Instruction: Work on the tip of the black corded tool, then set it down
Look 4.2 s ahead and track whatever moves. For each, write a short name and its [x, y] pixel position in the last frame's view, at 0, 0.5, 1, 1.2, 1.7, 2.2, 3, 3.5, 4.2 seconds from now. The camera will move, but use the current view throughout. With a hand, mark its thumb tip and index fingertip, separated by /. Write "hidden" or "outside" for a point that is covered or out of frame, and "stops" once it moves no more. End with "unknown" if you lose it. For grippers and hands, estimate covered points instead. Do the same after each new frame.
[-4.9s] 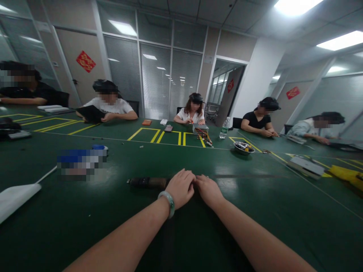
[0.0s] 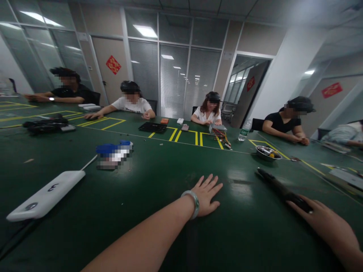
black corded electric screwdriver: [282, 190] [183, 184] [184, 184] [183, 184] [183, 183] [189, 184] stops
left hand: [221, 205]/[224, 185] [221, 191]/[218, 168] [218, 196]/[216, 188] [216, 196]/[215, 189] [215, 192]/[213, 188] [216, 192]/[215, 189] [217, 192]/[215, 190] [216, 191]/[215, 189] [219, 191]/[225, 179]
right hand: [294, 203]/[297, 196] [200, 191]/[195, 182] [252, 218]/[246, 209] [245, 188]/[240, 186] [233, 183]/[229, 182] [227, 187]/[226, 185] [223, 192]/[225, 192] [222, 191]/[223, 191] [220, 187]/[218, 185]

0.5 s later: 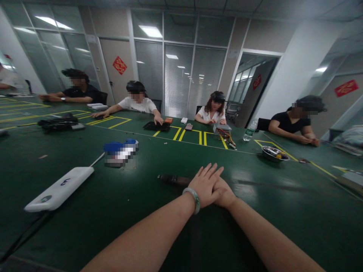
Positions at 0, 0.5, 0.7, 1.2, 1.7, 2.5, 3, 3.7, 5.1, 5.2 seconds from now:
black corded electric screwdriver: [187, 182] [188, 182] [187, 183] [187, 182] [192, 183] [191, 183] [191, 182] [191, 182] outside outside
left hand: [225, 191]/[223, 168] [222, 196]/[220, 188] [220, 195]/[219, 188] [219, 191]/[217, 188] [220, 191]/[219, 189] [221, 191]/[218, 190] [220, 191]/[219, 189] [223, 190]/[230, 179] [228, 210]/[234, 198] [228, 209]/[234, 199]
right hand: [204, 190]/[199, 180] [257, 219]/[251, 209] [250, 188]/[245, 186] [238, 183]/[233, 181] [231, 186]/[230, 185] [227, 192]/[229, 192] [226, 191]/[227, 191] [224, 187]/[222, 185] [287, 197]/[290, 181] [270, 194]/[270, 178]

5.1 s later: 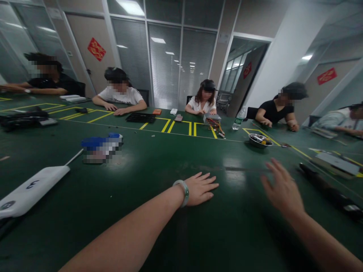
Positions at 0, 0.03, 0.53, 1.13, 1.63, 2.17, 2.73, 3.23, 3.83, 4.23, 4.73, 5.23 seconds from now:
black corded electric screwdriver: [329, 190] [329, 190] [329, 190] [329, 190] [329, 190] [324, 183] [312, 183] [232, 170] [184, 168] [188, 169] [185, 174] [184, 175]
left hand: [213, 196]/[220, 185] [213, 196]/[219, 185] [223, 187]/[219, 171] [214, 196]/[221, 184] unknown
right hand: [268, 180]/[271, 165] [252, 178]/[253, 163] [187, 194]/[181, 181] [210, 174]/[208, 161] [332, 192]/outside [329, 195]/[348, 198] [322, 195]/[334, 192] [247, 180]/[245, 170] [224, 183]/[228, 174] [232, 170]/[232, 172] [232, 180]/[234, 186] [225, 185]/[224, 185]

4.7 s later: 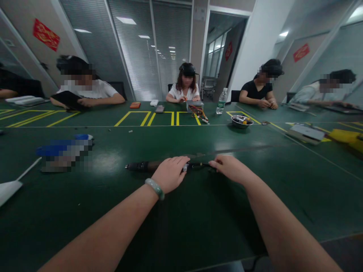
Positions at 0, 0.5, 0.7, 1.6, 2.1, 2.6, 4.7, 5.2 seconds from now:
black corded electric screwdriver: [156, 166] [158, 167] [156, 168] [156, 168] [155, 168] [154, 168] [288, 159] [288, 159]
left hand: [186, 171]/[191, 160] [188, 172]/[190, 168] [187, 172]/[188, 168] [189, 172]/[189, 169] [189, 171]/[189, 169] [188, 171]/[189, 169] [189, 182]/[191, 164] unknown
right hand: [211, 163]/[214, 168] [204, 170]/[204, 169] [199, 166]/[199, 166] [197, 171]/[198, 169] [195, 171]/[196, 170] [195, 169]/[194, 169] [252, 159]/[257, 143] [151, 183]/[145, 177]

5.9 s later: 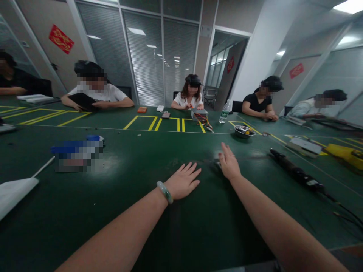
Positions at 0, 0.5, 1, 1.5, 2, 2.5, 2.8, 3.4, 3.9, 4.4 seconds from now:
black corded electric screwdriver: [296, 171] [296, 171] [292, 166] [250, 165] [169, 167] stops
left hand: [200, 182]/[203, 170] [200, 182]/[203, 169] [201, 184]/[203, 168] [203, 187]/[203, 165] [199, 169]/[197, 152] [199, 175]/[198, 162] [199, 175]/[198, 163] [199, 177]/[200, 168] [199, 177]/[199, 173] [202, 176]/[202, 173]
right hand: [221, 155]/[223, 145] [301, 175]/[333, 173] [295, 176]/[307, 175] [262, 176]/[261, 166] [190, 173]/[184, 162] [222, 187]/[220, 176] [223, 173]/[220, 172] [208, 172]/[203, 172] [208, 180]/[204, 182] [209, 175]/[207, 176]

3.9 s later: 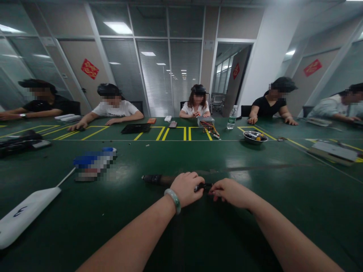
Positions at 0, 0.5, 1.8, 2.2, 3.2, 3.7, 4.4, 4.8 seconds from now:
right hand: [214, 192]/[210, 195] [215, 186]/[213, 188] [210, 186]/[210, 188] [210, 187]/[210, 189] [210, 186]/[206, 182] [210, 189]/[211, 187] [212, 186]/[211, 190] [211, 187]/[211, 191]

